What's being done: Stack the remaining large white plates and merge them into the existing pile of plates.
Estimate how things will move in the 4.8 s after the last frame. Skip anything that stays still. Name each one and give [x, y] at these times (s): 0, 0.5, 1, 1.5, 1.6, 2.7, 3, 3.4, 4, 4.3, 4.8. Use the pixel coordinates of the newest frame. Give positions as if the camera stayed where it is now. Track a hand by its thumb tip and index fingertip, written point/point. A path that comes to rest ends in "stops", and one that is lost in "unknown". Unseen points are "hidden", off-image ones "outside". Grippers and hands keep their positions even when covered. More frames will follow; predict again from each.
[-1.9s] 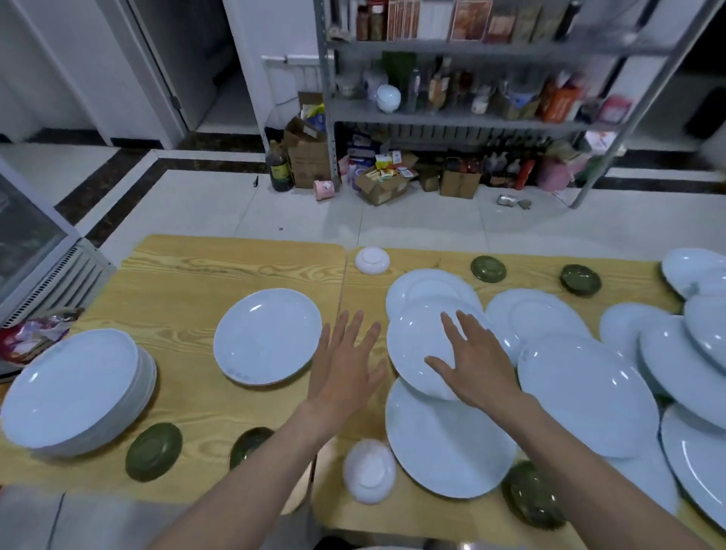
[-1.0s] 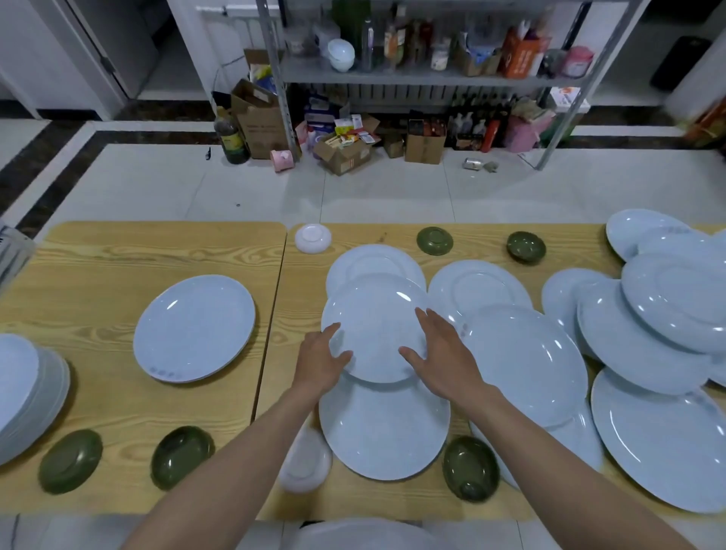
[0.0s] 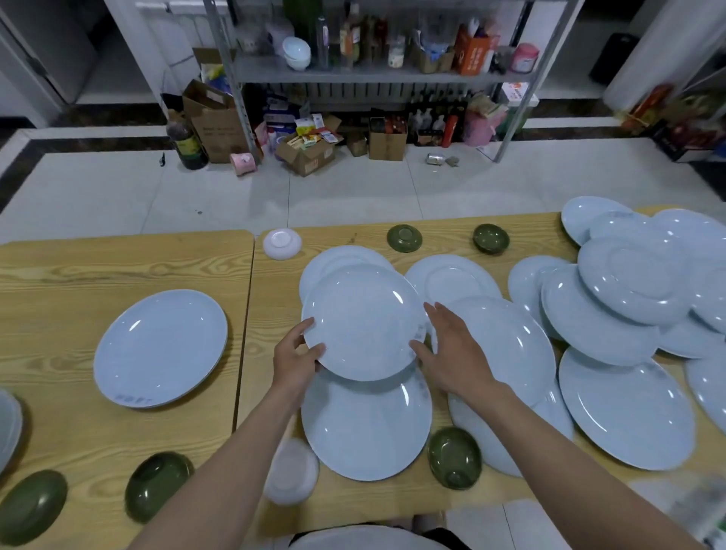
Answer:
large white plate: [363, 322] [393, 339] [394, 348] [397, 337] [398, 332] [172, 353] [124, 339] [115, 326] [96, 311] [94, 307] [91, 315]
large white plate: [501, 349] [501, 349] [493, 351] [491, 348] [491, 344] [277, 369] [247, 357] [219, 352] [189, 360] [190, 360] [195, 364]
left hand: [325, 347]/[316, 318] [361, 369]/[347, 343] [368, 386]/[344, 359] [372, 377]/[346, 349] [371, 374]/[344, 346] [124, 411]/[75, 372] [80, 402]/[28, 367] [71, 381]/[24, 353] [58, 356]/[23, 328] [59, 351]/[30, 324] [57, 356]/[28, 330]
right hand: [412, 337]/[428, 298] [511, 367]/[522, 339] [529, 380]/[539, 366] [541, 370]/[540, 349] [542, 364]/[543, 342] [300, 387]/[330, 341] [264, 378]/[296, 330] [239, 365]/[267, 320] [207, 361]/[241, 321] [210, 359]/[241, 322] [211, 361]/[227, 341]

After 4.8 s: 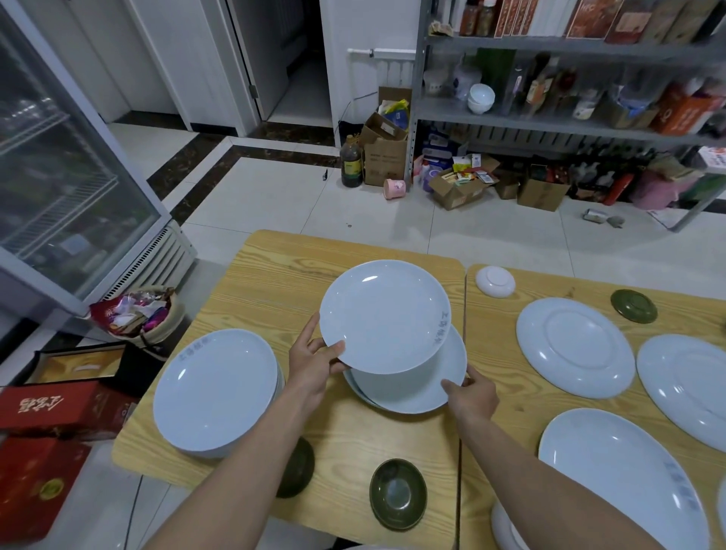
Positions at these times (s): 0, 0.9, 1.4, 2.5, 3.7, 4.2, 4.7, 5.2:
large white plate: [385, 316] [395, 354] [395, 354] outside stops
left hand: [348, 344]/[321, 314] [359, 376]/[338, 340] [358, 373]/[338, 340] [513, 391]/[517, 346] outside outside outside outside
right hand: [442, 383]/[453, 367] [488, 391]/[496, 387] [478, 393]/[486, 387] [559, 423]/[592, 373] outside outside outside outside

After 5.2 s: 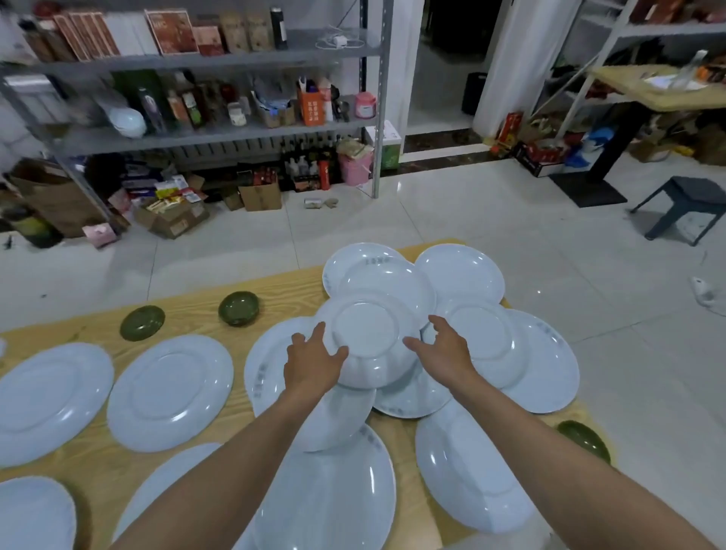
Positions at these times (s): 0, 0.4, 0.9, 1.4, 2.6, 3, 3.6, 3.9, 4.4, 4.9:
large white plate: [366, 338] [365, 342] [365, 334] [367, 308] [441, 271] [459, 278] [464, 271] [459, 275] [440, 262] [361, 279]
large white plate: [389, 282] [389, 282] [389, 282] [389, 282] [389, 282] [389, 282] [372, 280] [371, 282] [368, 274] [252, 335]
left hand: [346, 343]/[320, 319] [344, 340]/[307, 328] [345, 337]/[316, 337] [346, 321]/[314, 307] [359, 291]/[345, 268] [387, 311]/[373, 287] [365, 314]/[340, 297] [362, 313]/[333, 300] [369, 305]/[334, 290] [253, 399]/[197, 378]
right hand: [404, 334]/[430, 312] [391, 339]/[418, 326] [387, 338]/[418, 316] [393, 324]/[421, 299] [480, 297]/[494, 267] [492, 301]/[515, 276] [495, 290]/[514, 268] [492, 292]/[507, 270] [479, 282]/[496, 260] [408, 325]/[423, 282]

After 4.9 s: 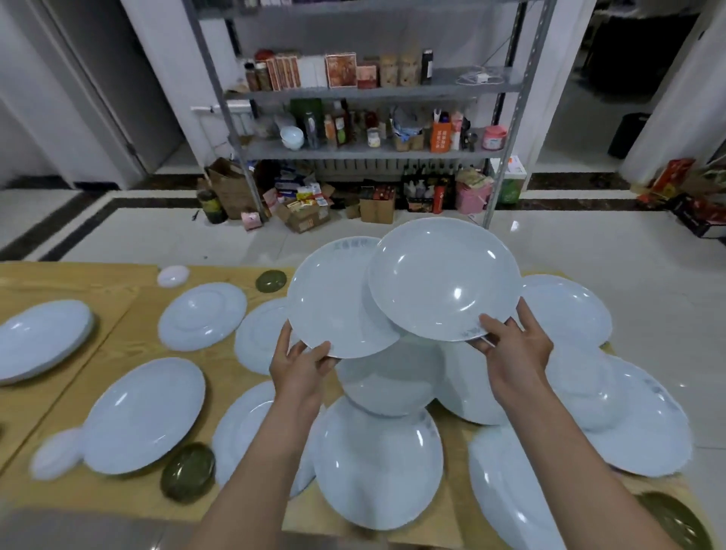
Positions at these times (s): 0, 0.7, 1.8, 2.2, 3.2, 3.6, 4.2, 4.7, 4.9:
large white plate: [444, 279] [81, 388] outside outside outside outside outside stops
large white plate: [343, 297] outside outside outside outside hidden hidden hidden hidden
left hand: [332, 345]/[297, 318] outside outside outside outside outside outside [61, 359]/[82, 321] [117, 382]/[140, 336]
right hand: [476, 319]/[500, 285] [130, 418]/[175, 365] [25, 340]/[69, 312] [22, 339]/[71, 316] [33, 355]/[61, 331] [35, 361]/[48, 341] [8, 345]/[48, 335] [102, 361]/[134, 316] [159, 399]/[196, 351]

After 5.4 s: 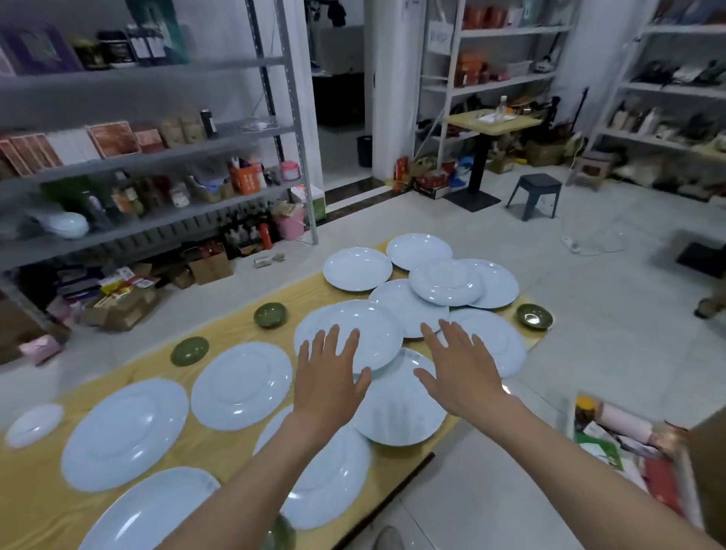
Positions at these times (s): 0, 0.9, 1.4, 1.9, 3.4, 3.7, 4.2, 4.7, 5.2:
large white plate: [447, 281] [447, 281] [447, 281] [449, 282] [454, 228] [456, 243] [470, 235] [466, 234] [459, 241]
left hand: [366, 362]/[353, 324] [472, 271]/[457, 249] [469, 262]/[451, 246] [441, 268]/[417, 268] [430, 223]/[433, 224] [437, 246]/[437, 235] [439, 242]/[424, 233] [440, 254]/[424, 248] [427, 264]/[409, 265]
right hand: [415, 361]/[424, 317] [504, 264]/[506, 237] [496, 248]/[493, 229] [473, 252]/[477, 247] [496, 197]/[490, 206] [497, 227]/[490, 219] [505, 232]/[503, 221] [497, 231]/[497, 220] [486, 236]/[486, 227]

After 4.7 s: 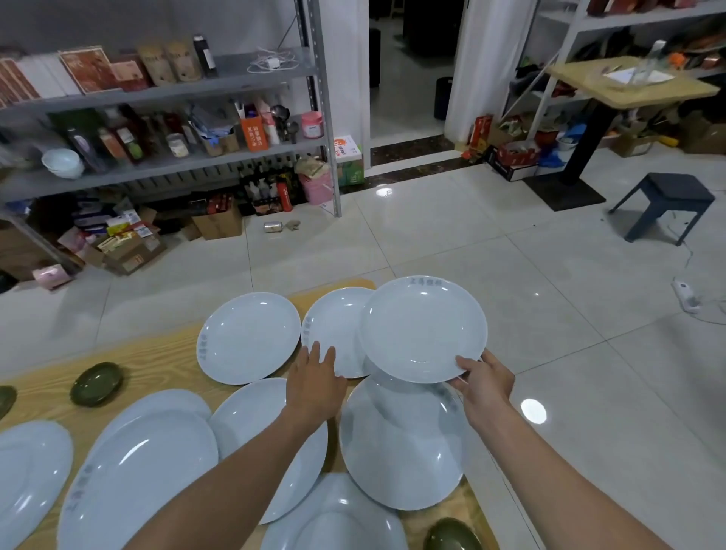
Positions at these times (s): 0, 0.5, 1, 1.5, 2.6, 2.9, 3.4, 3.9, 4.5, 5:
large white plate: [423, 329] [419, 326] [423, 324] [407, 309] outside outside outside outside outside outside
large white plate: [340, 329] [340, 329] [346, 327] [333, 316] outside hidden hidden outside outside outside
left hand: [345, 368]/[334, 344] [343, 361]/[322, 350] [339, 363]/[316, 341] [328, 356]/[292, 335] outside unknown
right hand: [453, 364]/[464, 340] [444, 354]/[454, 334] [446, 354]/[454, 336] [439, 343]/[447, 320] outside outside outside outside outside outside

